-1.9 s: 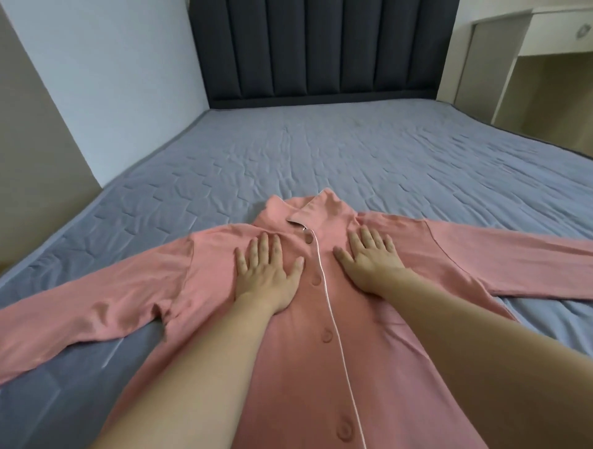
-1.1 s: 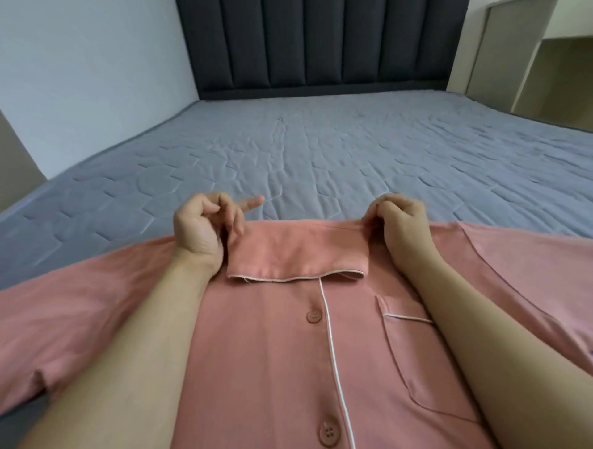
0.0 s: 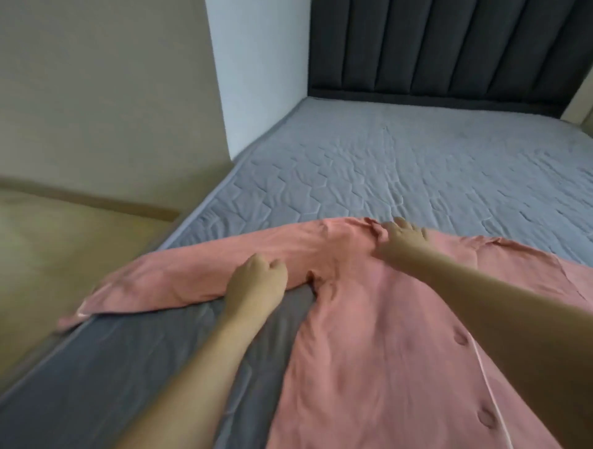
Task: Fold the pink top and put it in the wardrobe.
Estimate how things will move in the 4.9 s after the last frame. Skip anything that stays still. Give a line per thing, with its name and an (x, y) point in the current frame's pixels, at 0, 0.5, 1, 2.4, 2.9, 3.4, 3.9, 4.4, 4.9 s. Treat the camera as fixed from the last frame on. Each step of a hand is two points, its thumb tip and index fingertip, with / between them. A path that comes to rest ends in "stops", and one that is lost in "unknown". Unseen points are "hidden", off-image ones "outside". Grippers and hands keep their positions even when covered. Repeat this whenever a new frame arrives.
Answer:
pink pajama top: (417, 343) (205, 285) (233, 274) (412, 337) (406, 348) (406, 348) (516, 258) (557, 388) (418, 336)
left hand: (272, 263)/(268, 272) (136, 320)/(145, 314) (161, 290)/(173, 294) (357, 232)/(348, 226) (369, 265)/(340, 241) outside/(570, 302) outside outside (368, 205)/(378, 218)

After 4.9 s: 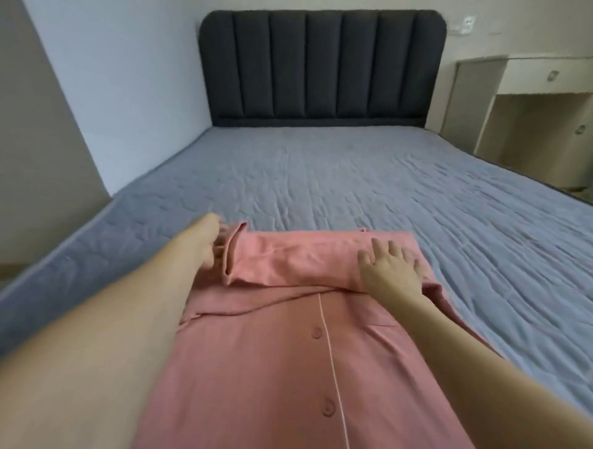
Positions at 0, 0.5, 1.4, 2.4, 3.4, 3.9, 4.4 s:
pink pajama top: (310, 338) (306, 333) (327, 430) (322, 371) (305, 308) (305, 299) (290, 296)
left hand: (229, 219)/(241, 230) (224, 249)/(210, 233) (265, 409)/(234, 356) (149, 345)/(165, 329) (217, 247)/(200, 244) (206, 244)/(198, 238) (198, 284)/(192, 298)
right hand: (368, 253)/(373, 243) (344, 257)/(364, 244) (400, 398)/(406, 351) (503, 369)/(492, 353) (391, 244)/(393, 235) (384, 238)/(385, 234) (303, 233)/(305, 221)

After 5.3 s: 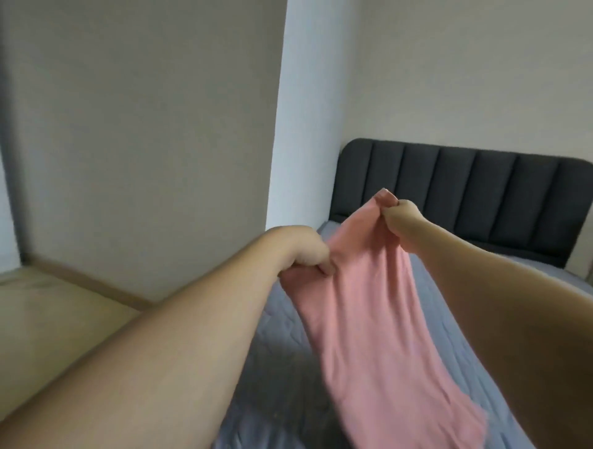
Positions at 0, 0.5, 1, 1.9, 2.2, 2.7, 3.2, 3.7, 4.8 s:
pink pajama top: (380, 324) (462, 308) outside outside outside outside outside outside hidden
left hand: (337, 275)/(325, 268) outside unknown
right hand: (380, 197)/(379, 214) outside outside (336, 434)/(332, 431) (354, 436)/(352, 430) outside outside outside unknown

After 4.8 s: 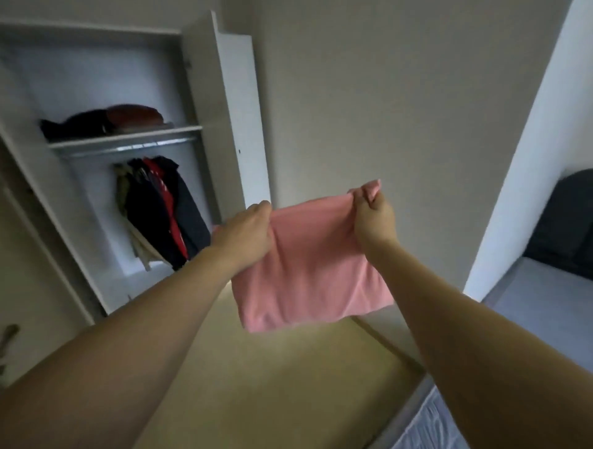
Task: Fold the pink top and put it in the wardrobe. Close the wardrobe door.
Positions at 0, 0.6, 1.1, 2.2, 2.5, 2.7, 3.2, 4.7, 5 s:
pink pajama top: (310, 264) (190, 185) (145, 146) (76, 109) (83, 134) (84, 140) (87, 118) (87, 118) hidden
white wardrobe door: (51, 199) (51, 199) (51, 199) (51, 199) (51, 199) (51, 199) (51, 199) (92, 119) (97, 112)
left hand: (257, 223)/(260, 224) (155, 129)/(142, 139) (116, 112)/(106, 115) (50, 79)/(43, 79) (60, 115)/(56, 111) (61, 121)/(58, 121) (48, 104)/(38, 100) (115, 120)/(80, 107) (130, 116)/(102, 105)
right hand: (357, 192)/(348, 194) (224, 106)/(223, 116) (165, 97)/(162, 103) (90, 82)/(93, 81) (92, 110)/(92, 102) (98, 120)/(97, 116) (71, 89)/(62, 80) (95, 86)/(89, 85) (125, 93)/(111, 83)

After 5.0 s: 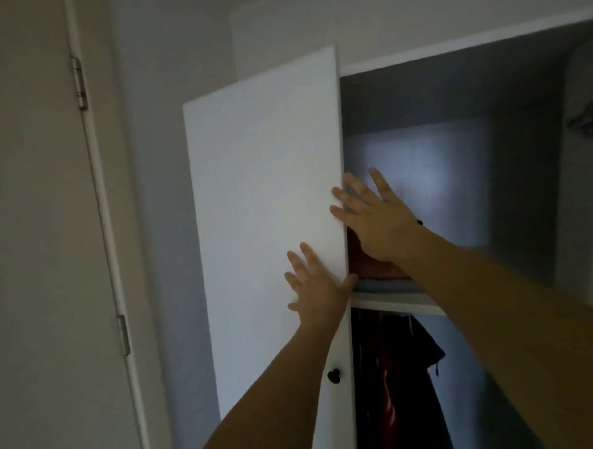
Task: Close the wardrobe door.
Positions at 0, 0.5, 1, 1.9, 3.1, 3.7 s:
white wardrobe door: hidden hidden hidden hidden (449, 306) (444, 278)
left hand: (356, 273)/(301, 244) (361, 264)/(316, 240) (432, 283)/(394, 244) unknown
right hand: (354, 224)/(328, 198) (373, 224)/(343, 199) (487, 212)/(479, 156) unknown

